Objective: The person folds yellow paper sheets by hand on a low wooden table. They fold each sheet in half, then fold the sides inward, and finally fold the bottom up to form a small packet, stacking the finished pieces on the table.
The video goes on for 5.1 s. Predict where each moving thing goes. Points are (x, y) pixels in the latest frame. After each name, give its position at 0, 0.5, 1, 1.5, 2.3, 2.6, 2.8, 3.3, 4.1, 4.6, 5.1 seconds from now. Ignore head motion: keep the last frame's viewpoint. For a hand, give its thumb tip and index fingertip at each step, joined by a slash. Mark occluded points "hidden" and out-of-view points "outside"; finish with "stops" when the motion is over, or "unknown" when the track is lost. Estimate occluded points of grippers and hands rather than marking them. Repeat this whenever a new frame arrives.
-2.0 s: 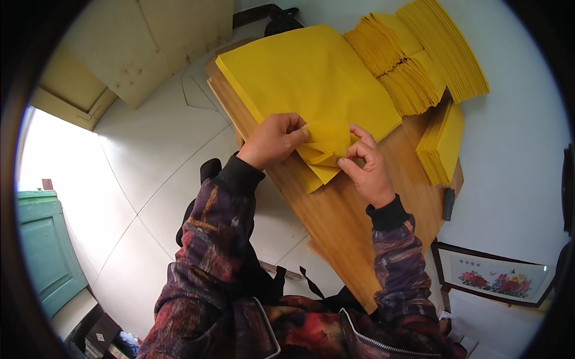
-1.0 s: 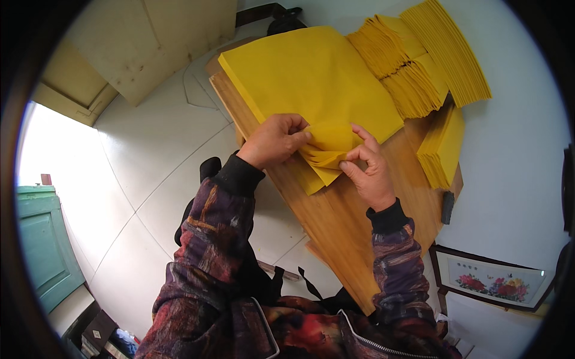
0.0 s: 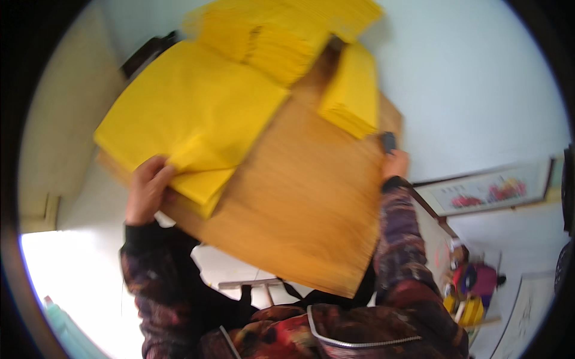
bunch of flat yellow paper sheets: (191, 115) (173, 119) (168, 121) stops
left hand: (170, 166)/(174, 170) (181, 160)/(187, 164) (185, 162)/(190, 165) (188, 169)/(192, 169) (187, 172)/(191, 167) (189, 170)/(192, 168) (186, 165)/(189, 166) (186, 164)/(190, 167) (186, 162)/(189, 165) (185, 163)/(190, 169) (189, 167)/(190, 169)
right hand: (389, 155)/(392, 152) (299, 180)/(298, 172) (228, 180)/(233, 175) (227, 173)/(227, 155) (224, 178)/(231, 168) (221, 173)/(221, 156) (221, 176)/(218, 162) (223, 179)/(227, 172) (220, 174)/(220, 160) (222, 171)/(229, 165) (220, 166)/(221, 152)

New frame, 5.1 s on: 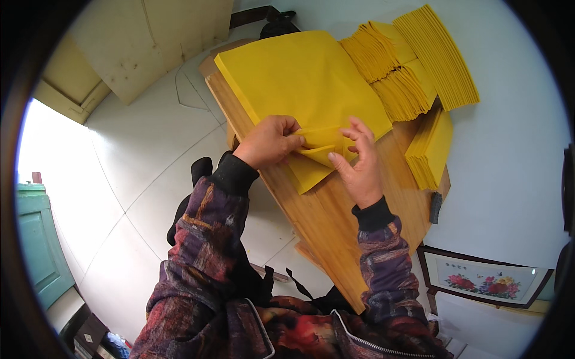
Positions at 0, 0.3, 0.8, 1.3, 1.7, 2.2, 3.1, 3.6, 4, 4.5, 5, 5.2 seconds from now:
left hand: (303, 140)/(300, 142) (301, 137)/(300, 140) (304, 139)/(302, 142) (301, 138)/(300, 140) (301, 138)/(300, 140) (301, 137)/(300, 140) (301, 137)/(300, 142) (301, 136)/(300, 141) (303, 136)/(300, 142) (295, 149)/(304, 141) (297, 157)/(302, 138) (297, 150)/(301, 138)
right hand: (333, 155)/(341, 144) (330, 168)/(337, 162) (331, 161)/(341, 162) (337, 158)/(345, 148) (328, 168)/(337, 167) (328, 162)/(338, 162) (326, 165)/(334, 162) (327, 162)/(339, 161) (327, 160)/(340, 159) (328, 156)/(341, 158) stops

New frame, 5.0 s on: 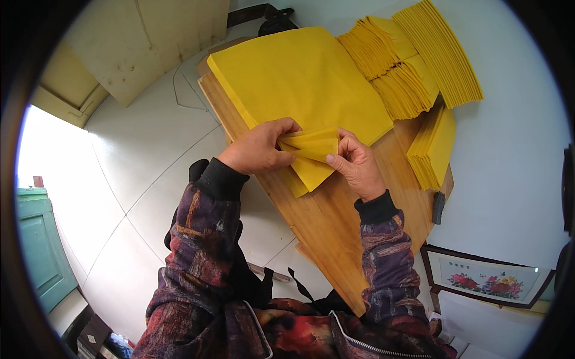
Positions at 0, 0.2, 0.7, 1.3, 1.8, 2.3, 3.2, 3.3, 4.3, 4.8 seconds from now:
bunch of flat yellow paper sheets: (300, 90) (300, 90) (316, 96) (311, 95) (302, 93) (298, 92) stops
left hand: (293, 159)/(299, 139) (293, 152)/(297, 139) (287, 134)/(281, 139) (288, 132)/(284, 139) (298, 132)/(294, 140) (301, 133)/(297, 141) (300, 136)/(297, 141) (300, 137)/(297, 141) (298, 139)/(296, 143) (301, 145)/(299, 145)
right hand: (326, 156)/(340, 159) (326, 156)/(337, 158) (390, 202)/(393, 199) (431, 214)/(434, 217) (332, 172)/(331, 156) (333, 170)/(335, 165) (333, 167)/(338, 161) (333, 167)/(338, 161) (329, 166)/(337, 161) (326, 162)/(337, 158)

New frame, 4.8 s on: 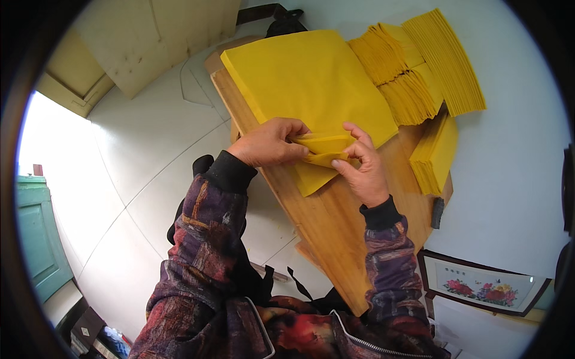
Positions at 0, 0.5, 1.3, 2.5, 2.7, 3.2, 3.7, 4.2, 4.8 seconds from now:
bunch of flat yellow paper sheets: (309, 92) (310, 94) (310, 93) (311, 94) (309, 93) (318, 94) (328, 102) (316, 97) (309, 94)
left hand: (310, 145)/(308, 145) (309, 138)/(305, 144) (309, 140)/(305, 143) (308, 140)/(304, 142) (308, 139)/(305, 143) (298, 141)/(292, 144) (293, 133)/(289, 138) (305, 137)/(301, 141) (310, 138)/(306, 143)
right hand: (334, 163)/(344, 160) (334, 167)/(342, 159) (339, 165)/(349, 147) (337, 167)/(342, 158) (334, 167)/(343, 167) (337, 170)/(345, 165) (427, 220)/(431, 220) (413, 210)/(416, 209) (336, 170)/(343, 168)

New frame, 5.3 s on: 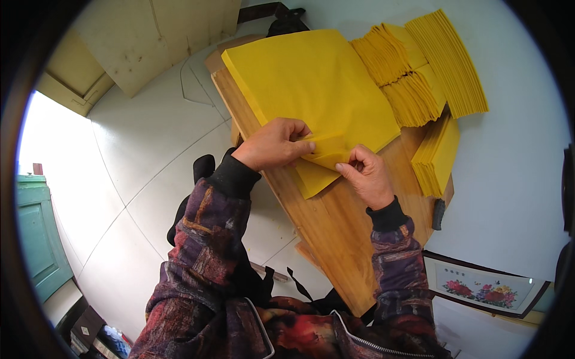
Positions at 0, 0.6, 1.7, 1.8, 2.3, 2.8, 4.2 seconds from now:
right hand: (338, 168)/(350, 167) (340, 168)/(349, 155) (341, 168)/(350, 150) (338, 169)/(346, 156) (337, 165)/(347, 163) (338, 160)/(347, 160) (339, 181)/(342, 165)

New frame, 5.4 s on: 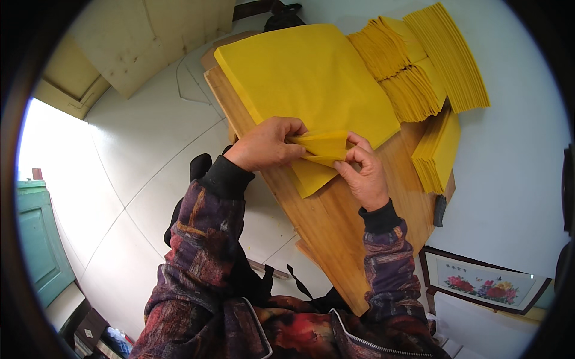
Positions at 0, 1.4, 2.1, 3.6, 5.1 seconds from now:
bunch of flat yellow paper sheets: (307, 89) (317, 82) (364, 201) (366, 232) (363, 225)
left hand: (306, 150)/(307, 145) (307, 165)/(314, 145) (287, 145)/(294, 126) (329, 222)/(340, 202) (323, 161)/(330, 143)
right hand: (336, 164)/(341, 163) (329, 143)/(330, 130) (368, 266)/(371, 265) (380, 280)/(393, 273) (380, 267)/(390, 261)

